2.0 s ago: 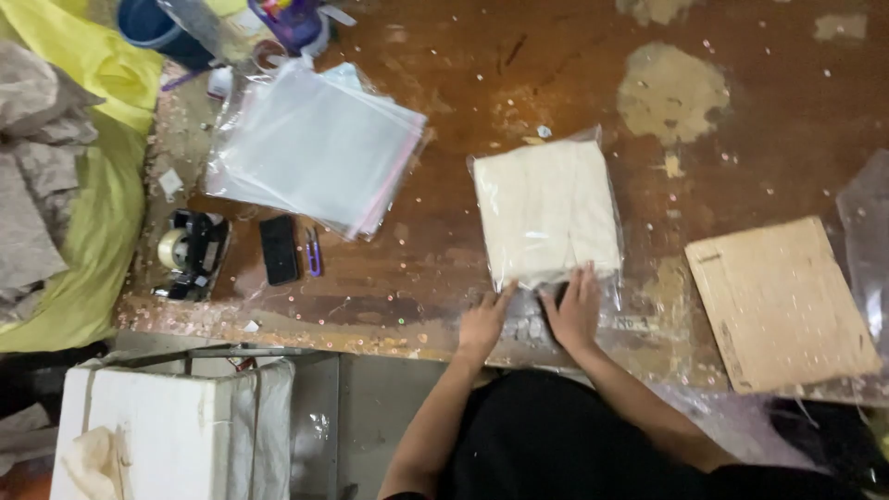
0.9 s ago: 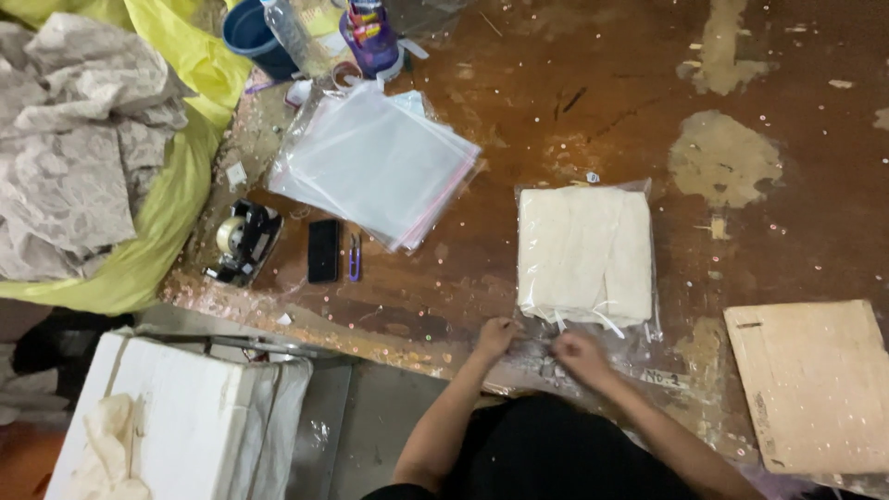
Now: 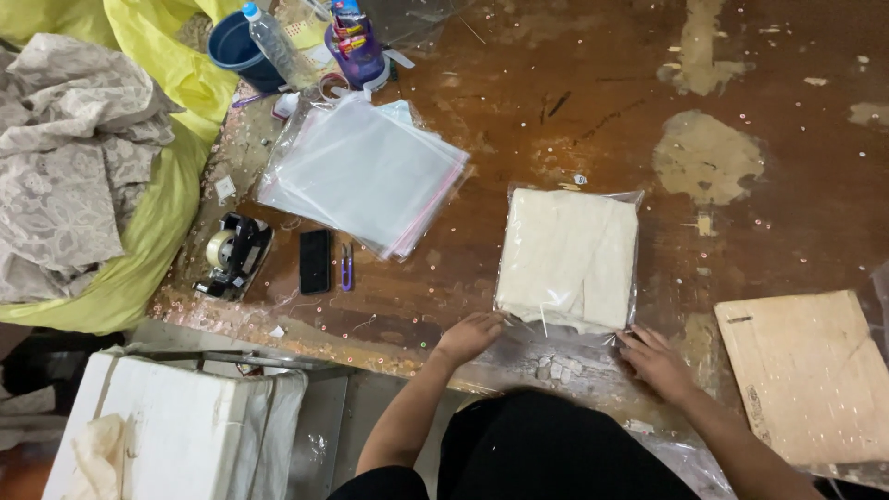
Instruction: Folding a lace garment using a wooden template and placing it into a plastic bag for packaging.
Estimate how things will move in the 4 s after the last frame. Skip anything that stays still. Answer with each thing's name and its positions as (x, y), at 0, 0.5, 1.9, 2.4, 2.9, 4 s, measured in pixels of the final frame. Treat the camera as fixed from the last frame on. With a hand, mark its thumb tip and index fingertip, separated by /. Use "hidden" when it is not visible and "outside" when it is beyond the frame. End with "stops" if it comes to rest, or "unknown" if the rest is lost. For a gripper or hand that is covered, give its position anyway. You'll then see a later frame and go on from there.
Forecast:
folded cream garment in clear plastic bag: (568, 260) (559, 279) hidden hidden hidden hidden
left hand: (492, 333)/(499, 330) (497, 308)/(482, 298) (516, 287)/(516, 279) (533, 343)/(533, 323) (537, 397)/(547, 361) outside
right hand: (626, 368)/(621, 352) (631, 335)/(636, 321) (561, 75)/(559, 70) (561, 366)/(559, 336) (598, 431)/(610, 401) outside

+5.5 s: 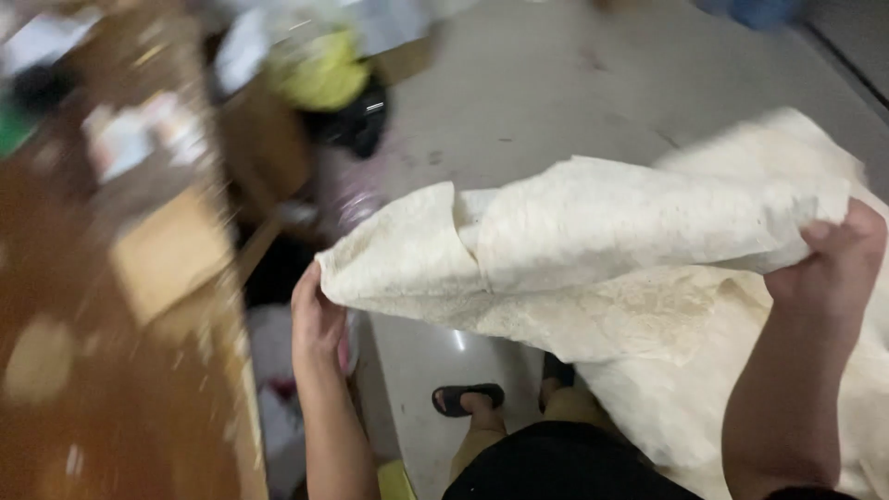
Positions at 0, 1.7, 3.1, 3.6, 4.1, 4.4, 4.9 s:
wooden template board: (169, 256) (169, 256) (165, 248) (115, 233) outside (56, 438) outside
cream lace garment: (583, 243) outside (101, 464) (84, 469) stops
left hand: (320, 262)/(336, 249) outside outside (175, 471)/(156, 472) outside/(89, 490) outside outside

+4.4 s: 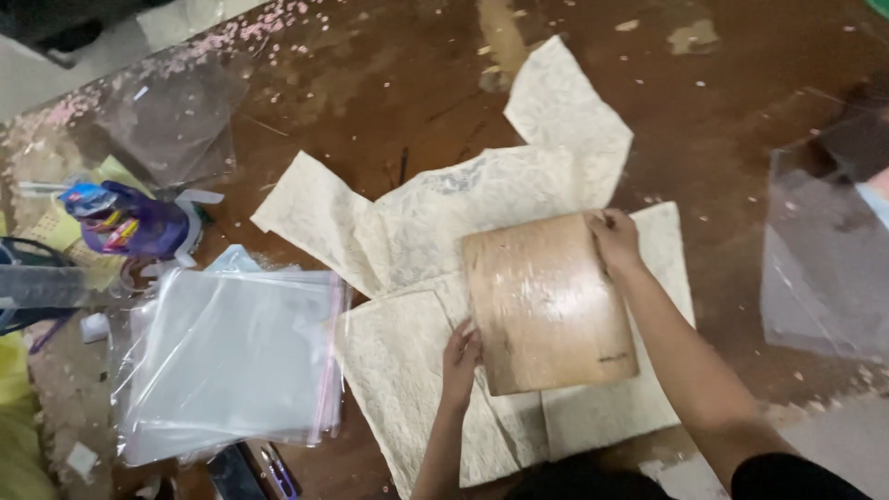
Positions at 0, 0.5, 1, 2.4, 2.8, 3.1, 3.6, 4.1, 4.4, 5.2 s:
wooden template board: (549, 301) (459, 215) (462, 267) (471, 218) stops
cream lace garment: (479, 299) (479, 299) (508, 333) (529, 309) (528, 313) (528, 308) (565, 304) (566, 342) (565, 340) (565, 316)
left hand: (476, 332)/(469, 318) (413, 254)/(401, 244) (396, 492)/(382, 482) (441, 429)/(409, 420) (431, 443)/(409, 429) (458, 454)/(429, 419) (540, 438)/(529, 406) outside/(489, 478) outside/(512, 491) (577, 488)/(560, 428)
right hand: (589, 214)/(597, 209) (474, 301)/(470, 272) (457, 349)/(448, 322) (482, 322)/(487, 285) (358, 325)/(369, 303) (327, 285)/(345, 260) (520, 404)/(519, 394) (523, 486)/(540, 457) (549, 473)/(557, 468) (621, 289)/(617, 282)

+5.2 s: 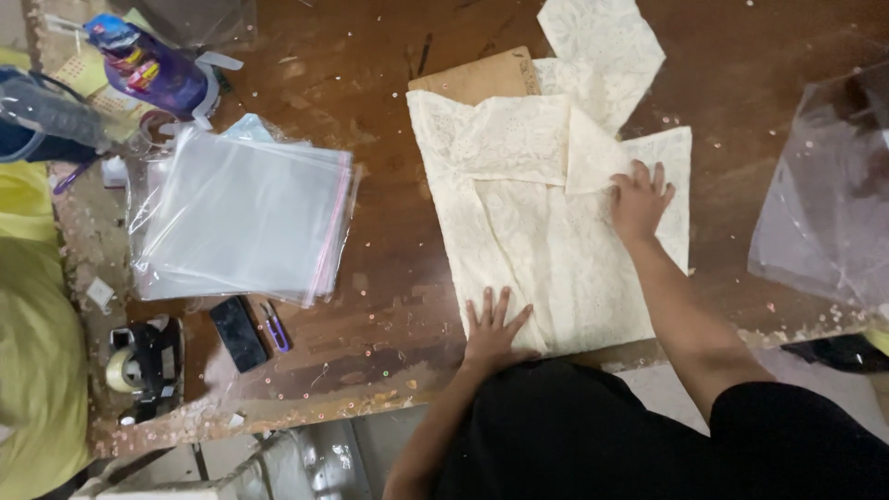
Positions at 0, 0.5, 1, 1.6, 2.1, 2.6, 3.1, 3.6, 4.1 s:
cream lace garment: (558, 215) (567, 224) (553, 231) (564, 218) (561, 210) (528, 211) (523, 204) (498, 202) (498, 227)
left hand: (538, 355)/(532, 304) (543, 352)/(532, 305) (518, 368)/(516, 343) (578, 272)/(580, 260) (640, 291)/(650, 280) (499, 318)/(506, 302) (578, 281)/(569, 272) (526, 338)/(520, 335) (532, 348)/(531, 335)
right hand: (617, 190)/(615, 183) (699, 183)/(691, 186) (517, 346)/(514, 329) (643, 251)/(652, 237) (626, 155)/(637, 151) (476, 226)/(480, 212) (612, 91)/(624, 106) (443, 267)/(440, 243) (567, 348)/(547, 332)

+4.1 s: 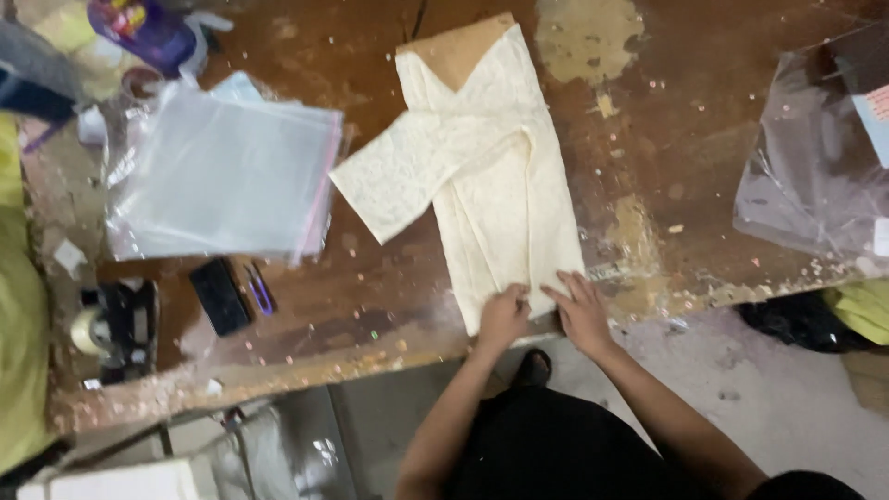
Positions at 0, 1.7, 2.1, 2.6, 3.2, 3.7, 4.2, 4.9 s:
cream lace garment: (493, 181) (474, 194) (480, 188) (476, 177) (473, 186) (479, 201) (479, 201) (478, 190)
left hand: (527, 303)/(526, 291) (580, 150)/(581, 119) (458, 95)/(451, 87) (447, 101)/(450, 75) (524, 240)/(517, 204) (476, 318)/(465, 289) (393, 333)/(398, 301) (428, 258)/(443, 239)
right hand: (562, 305)/(542, 289) (468, 184)/(473, 167) (486, 170)/(485, 165) (494, 160)/(500, 133) (536, 147)/(544, 121) (509, 314)/(506, 283) (580, 275)/(575, 249) (530, 214)/(520, 201)

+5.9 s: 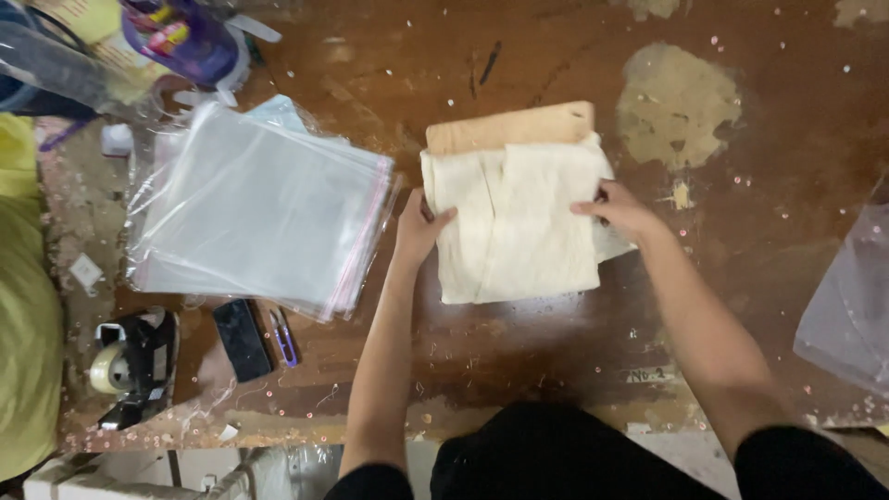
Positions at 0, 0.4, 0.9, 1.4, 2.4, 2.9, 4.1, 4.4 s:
wooden template board: (510, 132) (548, 363) (552, 380) (567, 389) (561, 366) (695, 415) (762, 317) (762, 317)
cream lace garment: (517, 222) (529, 273) (527, 278) (532, 279) (531, 273) (537, 271) (541, 307) (546, 318)
left hand: (453, 213)/(434, 199) (468, 351)/(475, 338) (473, 347)/(458, 335) (486, 351)/(479, 341) (475, 315)/(463, 311) (475, 313)/(471, 322) (568, 355)/(551, 324) (535, 381)/(544, 369)
right hand: (575, 210)/(593, 200) (613, 293)/(600, 286) (591, 291)/(596, 266) (616, 326)/(630, 304) (554, 377)/(551, 382) (754, 480)/(752, 482) (555, 335)/(570, 312) (542, 330)/(562, 315)

